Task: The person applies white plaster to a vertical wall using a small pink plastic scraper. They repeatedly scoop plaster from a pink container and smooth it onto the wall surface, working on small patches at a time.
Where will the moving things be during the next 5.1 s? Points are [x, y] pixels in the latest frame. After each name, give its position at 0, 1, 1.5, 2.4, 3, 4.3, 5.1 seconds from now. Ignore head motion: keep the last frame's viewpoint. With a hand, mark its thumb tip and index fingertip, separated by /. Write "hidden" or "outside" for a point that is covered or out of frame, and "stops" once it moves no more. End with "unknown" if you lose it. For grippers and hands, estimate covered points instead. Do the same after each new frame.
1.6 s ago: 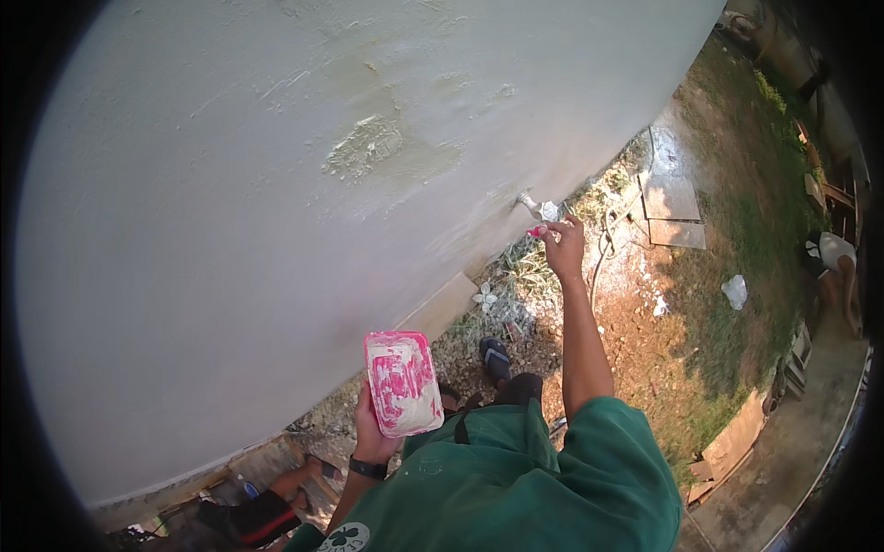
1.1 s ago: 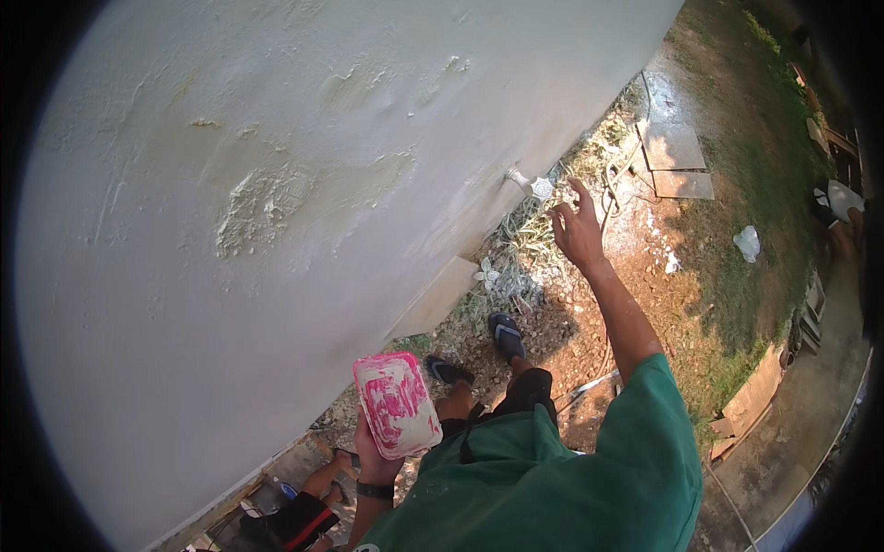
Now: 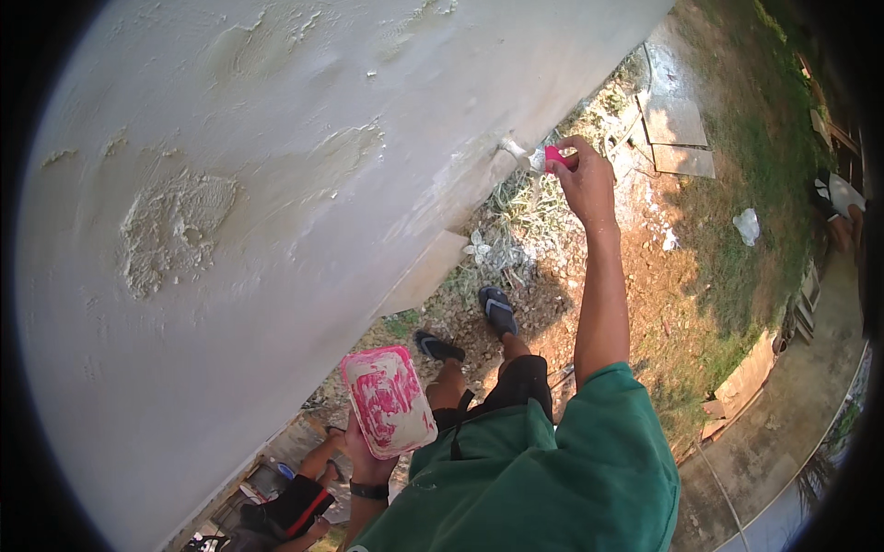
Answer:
pink plastic plaster container: [388, 402] [395, 413] [393, 413] [397, 407] [336, 445] [330, 422] [387, 445]
small pink plastic scraper: [555, 159] [530, 189] [533, 185] [556, 171] [448, 252] hidden hidden
left hand: [353, 406]/[378, 389] [365, 417]/[387, 402] [361, 417]/[380, 403] [355, 412]/[383, 396] [303, 472]/[313, 437] [311, 450]/[313, 422] [354, 469]/[366, 435]
right hand: [555, 162]/[555, 151] [538, 181]/[533, 177] [541, 174]/[534, 170] [558, 175]/[564, 168] [441, 255]/[445, 254] [600, 312]/[610, 309] [590, 362]/[595, 362]

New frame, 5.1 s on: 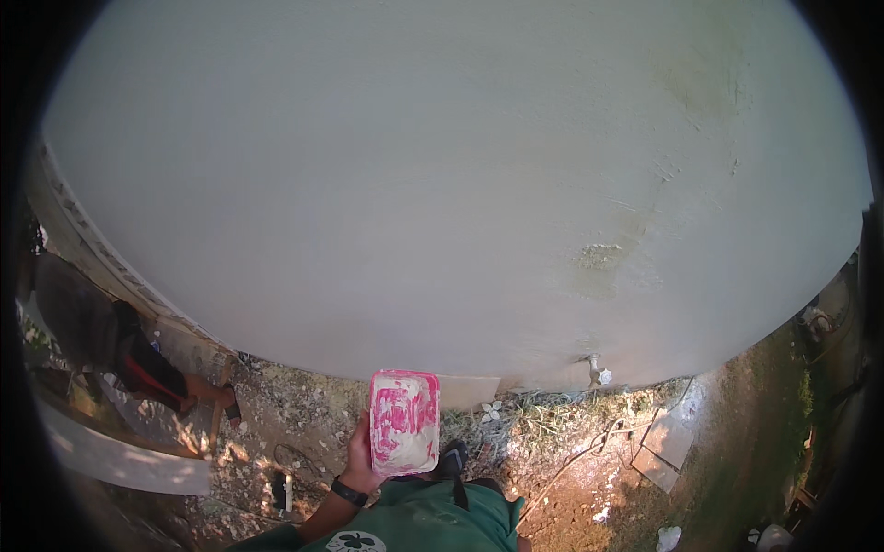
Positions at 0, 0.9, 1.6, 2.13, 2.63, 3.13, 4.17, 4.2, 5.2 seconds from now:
pink plastic plaster container: [405, 421] outside outside outside outside outside outside outside [542, 542]
small pink plastic scraper: hidden outside hidden hidden hidden hidden hidden hidden [636, 519]
left hand: [359, 409]/[395, 403] outside/[374, 546] outside outside outside outside outside outside [504, 546]/[531, 534]
right hand: [502, 533]/[503, 537] outside outside outside outside outside outside outside [636, 521]/[639, 513]

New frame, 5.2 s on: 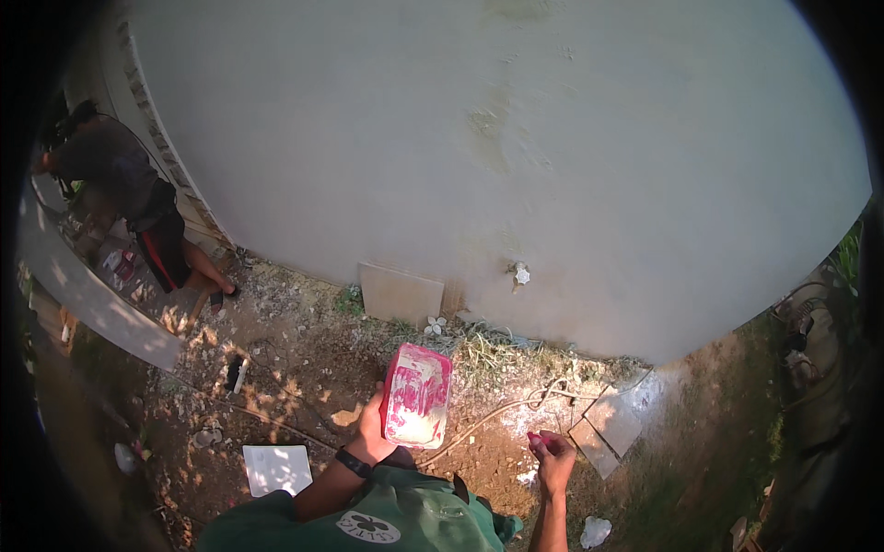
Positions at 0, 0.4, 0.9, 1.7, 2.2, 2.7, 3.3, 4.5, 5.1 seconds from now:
pink plastic plaster container: [417, 396] [367, 280] [365, 260] stops
small pink plastic scraper: [535, 440] [500, 200] [494, 155] [500, 162] [503, 162] [499, 151] [500, 158] [490, 135] [489, 136]
left hand: [378, 382]/[408, 381] [334, 264]/[360, 265] [337, 241]/[362, 247] stops
right hand: [534, 441]/[540, 435] [501, 204]/[504, 204] [493, 159]/[497, 161] [501, 161]/[505, 164] [502, 160]/[507, 163] [500, 154]/[504, 150] [502, 159]/[508, 159] [490, 137]/[496, 143] [487, 138]/[495, 145]

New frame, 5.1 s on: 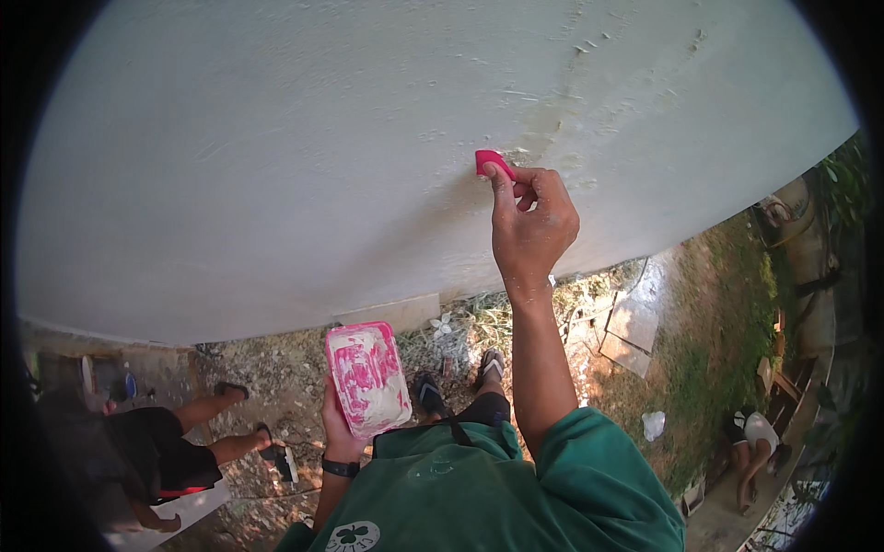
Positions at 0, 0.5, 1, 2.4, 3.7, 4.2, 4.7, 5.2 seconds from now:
pink plastic plaster container: [369, 378] [370, 380] hidden [343, 386] [299, 351] [281, 326] [291, 323] [299, 334]
small pink plastic scraper: [492, 163] [496, 160] [505, 158] [533, 187] [496, 174] [517, 191] [462, 173] [521, 188]
right hand: [491, 169]/[509, 178] [495, 163]/[510, 179] [503, 158]/[516, 171] [542, 194]/[546, 185] [490, 191]/[503, 185] [515, 201]/[532, 201] [461, 189]/[478, 181] [520, 193]/[537, 190]

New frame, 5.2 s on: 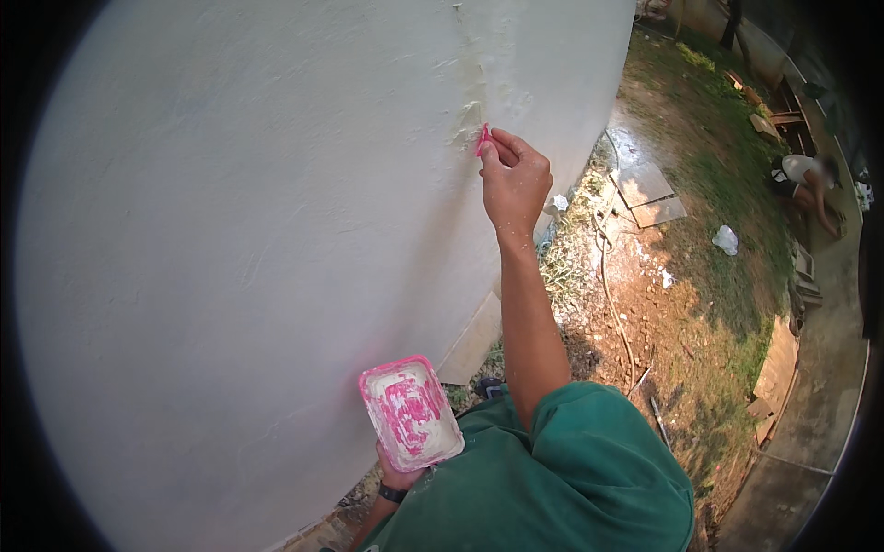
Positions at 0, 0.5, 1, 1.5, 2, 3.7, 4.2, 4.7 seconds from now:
small pink plastic scraper: [483, 139] [453, 141] [499, 109] [462, 116] [482, 134] [441, 152] [475, 120] [450, 121]
right hand: [488, 142]/[495, 131] [456, 155]/[466, 134] [505, 119]/[507, 103] [473, 132]/[470, 116] [487, 146]/[493, 128] [460, 163]/[456, 136] [482, 130]/[505, 102] [466, 137]/[482, 90]

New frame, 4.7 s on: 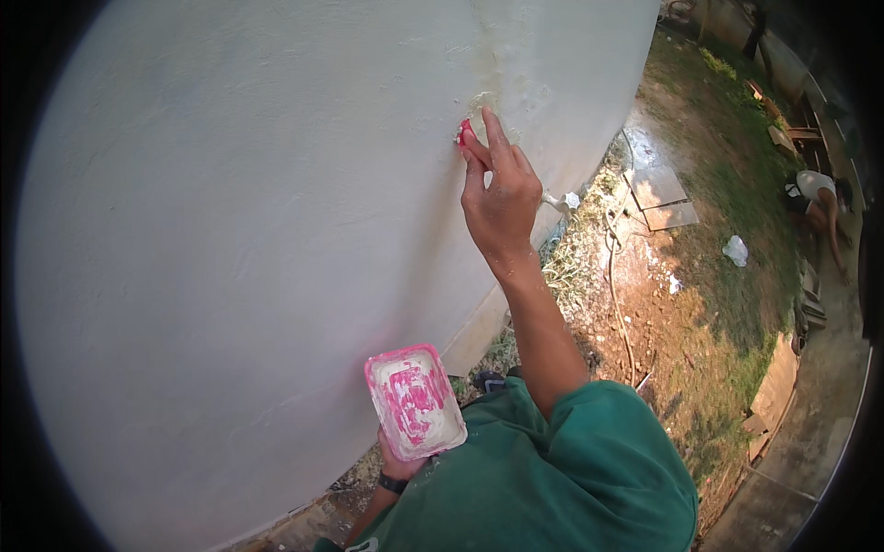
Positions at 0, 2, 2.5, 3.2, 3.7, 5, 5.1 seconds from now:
pink plastic plaster container: hidden hidden [420, 403] [423, 408] [428, 425] [533, 398] [534, 398]
small pink plastic scraper: [464, 134] [501, 116] [507, 115] [478, 146] hidden [446, 176] [448, 175]
right hand: [480, 150]/[497, 104] [508, 126]/[539, 96] [518, 131]/[539, 95] [495, 166]/[527, 110] [594, 287]/[587, 275] [455, 180]/[455, 171] [456, 176]/[456, 167]

